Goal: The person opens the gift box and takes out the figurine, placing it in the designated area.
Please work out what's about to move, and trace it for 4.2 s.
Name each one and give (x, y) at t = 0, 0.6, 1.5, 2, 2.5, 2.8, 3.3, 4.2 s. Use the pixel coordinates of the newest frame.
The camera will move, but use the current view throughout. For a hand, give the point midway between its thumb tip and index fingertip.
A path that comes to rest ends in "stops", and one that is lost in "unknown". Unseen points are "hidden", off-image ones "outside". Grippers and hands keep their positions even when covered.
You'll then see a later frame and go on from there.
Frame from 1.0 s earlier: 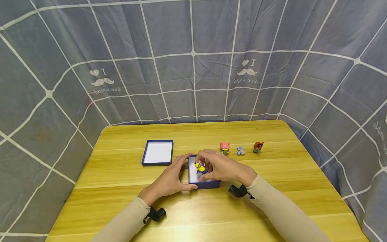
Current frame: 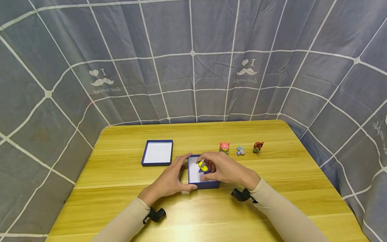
yellow and blue figurine: (203, 167) (206, 166) (213, 161) (222, 159) (229, 158) (234, 157) (241, 156) (245, 158)
right hand: (197, 171) (199, 171) (207, 164) (216, 162) (223, 160) (228, 159) (234, 158) (238, 160)

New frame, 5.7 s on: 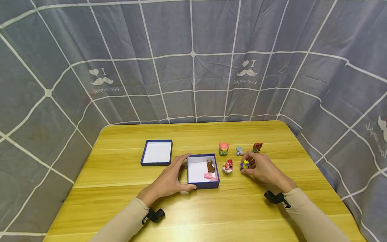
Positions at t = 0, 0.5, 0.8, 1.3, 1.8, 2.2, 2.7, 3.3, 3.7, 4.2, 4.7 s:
right hand: (239, 168) (239, 168) (239, 168) (240, 168) (241, 163) (236, 159) (226, 158) (212, 164) (206, 167) (202, 174) (202, 178)

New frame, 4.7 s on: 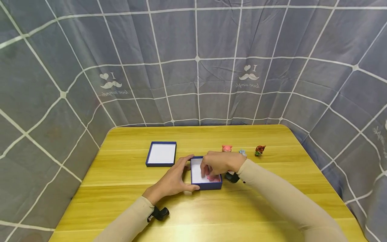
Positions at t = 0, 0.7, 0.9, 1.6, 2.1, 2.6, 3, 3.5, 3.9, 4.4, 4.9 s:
tiny pink figurine: (210, 177) (209, 178) (207, 177) (205, 172) (207, 169) (209, 166) (212, 164) (220, 160) (229, 159) (240, 158) (250, 159)
right hand: (205, 179) (204, 181) (204, 180) (202, 174) (202, 170) (206, 169) (209, 166) (217, 164) (225, 161) (237, 160) (247, 160)

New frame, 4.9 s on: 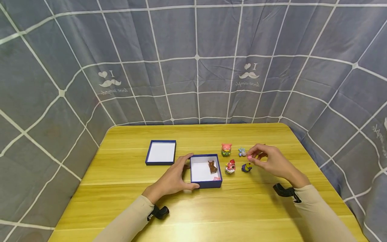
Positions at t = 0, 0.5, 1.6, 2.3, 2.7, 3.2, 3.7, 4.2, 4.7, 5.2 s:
tiny pink figurine: (250, 157) (258, 160) (262, 166) stops
right hand: (246, 159) (255, 161) (259, 168) (258, 166) (258, 165) (260, 158) (253, 156) (243, 156) (231, 156) (217, 160)

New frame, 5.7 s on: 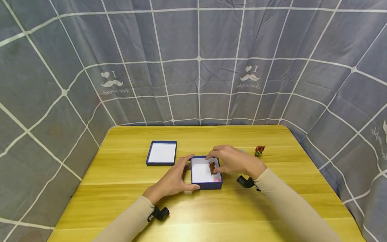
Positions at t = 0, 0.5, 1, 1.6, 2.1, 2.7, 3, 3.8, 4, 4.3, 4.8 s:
brown animal figurine: (213, 168) (213, 168) (213, 168) (211, 169) (201, 174) (201, 174) (201, 173) (201, 170) (202, 169) (203, 168) (205, 166)
right hand: (209, 167) (206, 170) (206, 173) (208, 173) (199, 176) (196, 177) (196, 176) (197, 170) (198, 171) (199, 170) (200, 168)

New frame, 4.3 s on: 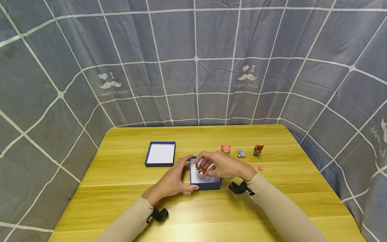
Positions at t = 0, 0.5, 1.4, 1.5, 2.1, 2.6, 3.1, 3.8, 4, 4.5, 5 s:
brown animal figurine: (201, 168) (203, 166) (217, 163) (219, 164) (229, 171) (232, 177) (233, 181) (232, 183) stops
right hand: (198, 170) (199, 168) (212, 165) (214, 166) (225, 173) (229, 179) (228, 181) (229, 184) stops

